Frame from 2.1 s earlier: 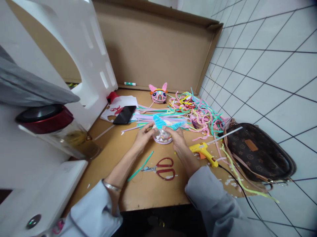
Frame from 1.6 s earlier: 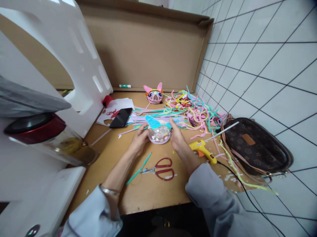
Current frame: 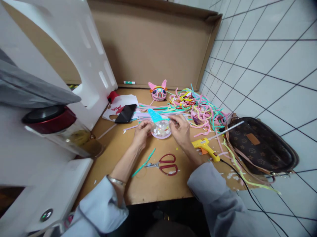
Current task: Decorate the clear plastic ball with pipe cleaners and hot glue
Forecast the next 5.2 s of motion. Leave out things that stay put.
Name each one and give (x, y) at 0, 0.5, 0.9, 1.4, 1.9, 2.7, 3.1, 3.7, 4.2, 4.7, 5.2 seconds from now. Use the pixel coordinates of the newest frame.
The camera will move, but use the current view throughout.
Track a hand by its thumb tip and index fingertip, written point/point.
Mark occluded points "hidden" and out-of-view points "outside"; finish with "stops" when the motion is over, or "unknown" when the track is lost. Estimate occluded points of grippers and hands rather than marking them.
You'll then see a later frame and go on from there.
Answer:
short teal pipe cleaner: hidden hidden (158, 124) (161, 125) (163, 128) (164, 129) (163, 129) (162, 128) (161, 127) (162, 128) (165, 126)
left hand: (154, 125)/(150, 125) (159, 126)/(156, 125) (160, 128)/(156, 125) (162, 129)/(157, 126) (164, 132)/(158, 127) (164, 133)/(158, 127) (163, 133)/(157, 127) (164, 132)/(157, 128) (163, 132)/(155, 127) (162, 132)/(159, 121) (165, 134)/(162, 122)
right hand: (170, 122)/(165, 119) (165, 126)/(162, 122) (168, 125)/(164, 121) (169, 123)/(167, 120) (166, 124)/(172, 122) (167, 125)/(172, 122) (166, 125)/(172, 122) (165, 126)/(170, 122) (172, 123)/(169, 122) (176, 125)/(174, 120) (174, 123)/(175, 119)

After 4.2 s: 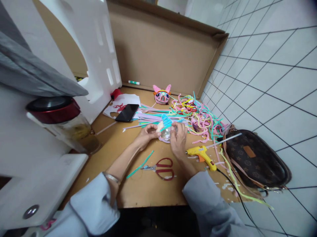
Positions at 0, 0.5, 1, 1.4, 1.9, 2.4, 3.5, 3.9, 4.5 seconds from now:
left hand: (163, 135)/(156, 130) (162, 135)/(160, 124) (165, 137)/(163, 125) (164, 136)/(158, 122) (160, 136)/(158, 118) (161, 137)/(156, 119) (163, 137)/(158, 120) (160, 131)/(158, 119) (161, 132)/(158, 121)
right hand: (174, 128)/(171, 126) (177, 129)/(175, 125) (176, 127)/(176, 124) (175, 127)/(176, 123) (170, 128)/(173, 123) (166, 129)/(172, 124) (163, 133)/(170, 122) stops

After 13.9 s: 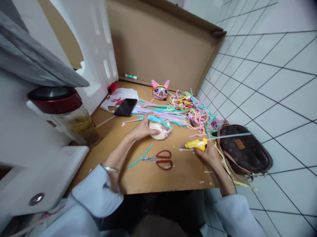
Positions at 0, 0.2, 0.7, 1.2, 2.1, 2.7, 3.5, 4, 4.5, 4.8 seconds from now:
clear plastic ball with blue pipe cleaner ears: (159, 129) (160, 129) (163, 134) (164, 136) (170, 131) (170, 129) stops
short teal pipe cleaner: (164, 124) (166, 126) (169, 135) (167, 140) (165, 131) (166, 127) stops
left hand: (160, 132)/(159, 118) (160, 134)/(161, 120) (162, 143)/(167, 127) (162, 144)/(168, 133) (163, 128)/(159, 127) (166, 135)/(161, 135) (160, 131)/(160, 133) stops
right hand: (195, 148)/(200, 143) (197, 151)/(204, 149) (169, 126)/(173, 118) (168, 134)/(166, 117) (171, 126)/(181, 118) (174, 124)/(183, 123) (174, 124)/(181, 123) (188, 123)/(196, 117) (178, 129)/(170, 127) (174, 130)/(166, 127)

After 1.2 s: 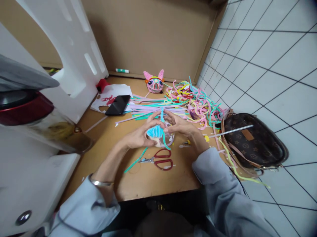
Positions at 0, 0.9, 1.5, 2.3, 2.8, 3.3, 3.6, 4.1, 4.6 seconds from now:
clear plastic ball with blue pipe cleaner ears: (160, 134) (167, 128) (167, 126) stops
short teal pipe cleaner: (164, 138) (161, 128) (163, 124) (162, 123) (162, 121) (162, 122) (162, 123) (161, 125) (161, 125)
left hand: (158, 144)/(165, 130) (158, 125)/(155, 124) (162, 133)/(157, 133) (156, 129)/(156, 131) (155, 128)/(156, 130) (156, 128)/(157, 130) (158, 128)/(157, 130) (160, 128)/(157, 132) (161, 130)/(157, 129)
right hand: (164, 132)/(161, 112) (168, 122)/(179, 111) (172, 120)/(181, 118) (171, 120)/(180, 117) (187, 117)/(196, 109) (176, 125)/(166, 124) (171, 126)/(162, 123) (170, 127)/(162, 123) (169, 128)/(161, 123)

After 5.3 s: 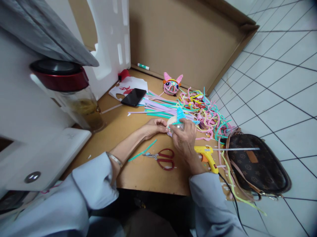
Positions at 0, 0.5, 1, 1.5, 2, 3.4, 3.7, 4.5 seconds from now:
left hand: (171, 132)/(165, 126) (168, 133)/(166, 126) (171, 131)/(166, 124) (169, 130)/(163, 125) (169, 129)/(162, 124) (172, 137)/(168, 128) (172, 140)/(168, 123) (170, 136)/(165, 123)
right hand: (175, 130)/(169, 126) (174, 130)/(169, 127) (174, 130)/(168, 128) (189, 129)/(187, 119) (191, 122)/(189, 128) (181, 130)/(183, 125) (185, 132)/(185, 126) (184, 132)/(184, 128)

